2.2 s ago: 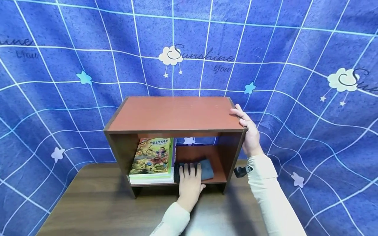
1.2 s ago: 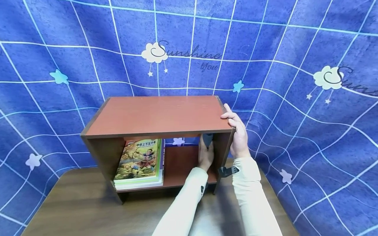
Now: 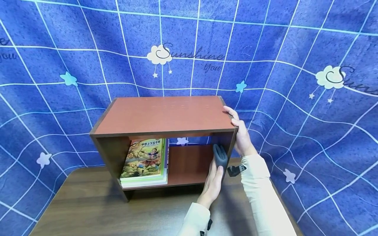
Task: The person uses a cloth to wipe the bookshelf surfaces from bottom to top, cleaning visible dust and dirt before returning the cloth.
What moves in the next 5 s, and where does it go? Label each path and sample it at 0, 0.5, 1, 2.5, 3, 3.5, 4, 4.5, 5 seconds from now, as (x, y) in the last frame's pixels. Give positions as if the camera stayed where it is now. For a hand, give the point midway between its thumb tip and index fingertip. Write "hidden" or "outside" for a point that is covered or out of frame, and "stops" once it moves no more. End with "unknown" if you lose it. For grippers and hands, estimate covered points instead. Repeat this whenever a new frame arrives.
folded dark grey-blue cloth: (220, 157) (220, 139) (209, 135) (222, 136) (227, 138) (212, 145) (208, 139) (205, 138) (182, 139)
left hand: (213, 158) (213, 136) (209, 127) (218, 129) (222, 132) (199, 135) (202, 130) (200, 129) (177, 132)

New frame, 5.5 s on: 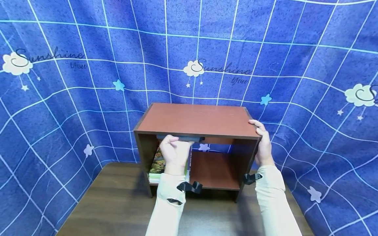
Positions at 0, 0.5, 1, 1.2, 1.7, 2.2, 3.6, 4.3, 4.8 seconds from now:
folded dark grey-blue cloth: (182, 139) (163, 137) (161, 138) (159, 139) (158, 141) (158, 143) (171, 162) (166, 160) (166, 160)
left hand: (174, 129) (155, 126) (152, 129) (150, 131) (148, 132) (142, 130) (176, 165) (137, 126) (134, 122)

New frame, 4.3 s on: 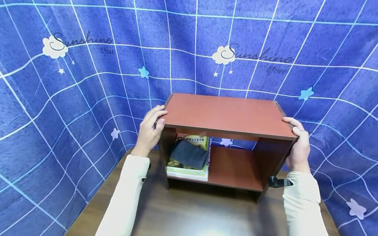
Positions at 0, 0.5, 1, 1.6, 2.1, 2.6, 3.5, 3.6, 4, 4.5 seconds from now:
folded dark grey-blue cloth: (190, 155) (190, 155) (190, 155) (182, 149) (179, 140) (176, 131) (172, 135) (172, 135) (171, 137) (168, 139)
right hand: (284, 120) (283, 120) (230, 145) (176, 149) unknown

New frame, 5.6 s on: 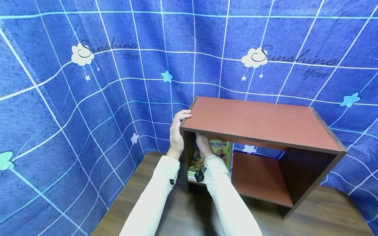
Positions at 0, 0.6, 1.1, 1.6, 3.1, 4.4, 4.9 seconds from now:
folded dark grey-blue cloth: (196, 137) (193, 135) (197, 146) (202, 138) (301, 153) (268, 116) (243, 107)
right hand: (193, 126) (189, 128) (199, 136) (203, 129) (293, 139) (256, 117) (239, 107)

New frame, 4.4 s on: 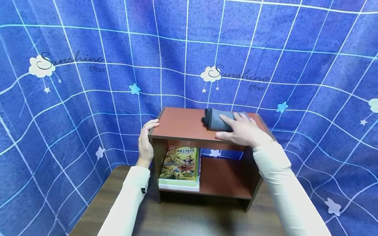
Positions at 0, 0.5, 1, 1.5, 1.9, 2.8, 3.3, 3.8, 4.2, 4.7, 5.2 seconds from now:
folded dark grey-blue cloth: (223, 121) (204, 114) (180, 109) (167, 108) (166, 110) (162, 122) (167, 126) (155, 138) (194, 99) (200, 110) (200, 111)
left hand: (148, 128) (148, 128) (156, 131) (154, 142) stops
right hand: (214, 122) (200, 114) (178, 107) (163, 108) (163, 110) (153, 124) (147, 136) (158, 130) (196, 100) (198, 111) (196, 111)

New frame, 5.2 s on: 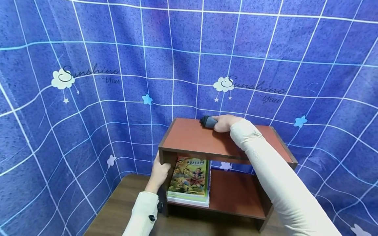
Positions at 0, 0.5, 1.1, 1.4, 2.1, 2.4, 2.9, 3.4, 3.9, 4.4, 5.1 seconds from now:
folded dark grey-blue cloth: (211, 122) (213, 127) (215, 135) (217, 140) (226, 146) (227, 148) (230, 149) (261, 113) (255, 126) (256, 128) (258, 136)
right hand: (208, 121) (209, 126) (209, 134) (209, 140) (213, 147) (214, 149) (224, 148) (260, 112) (252, 125) (251, 125) (254, 132)

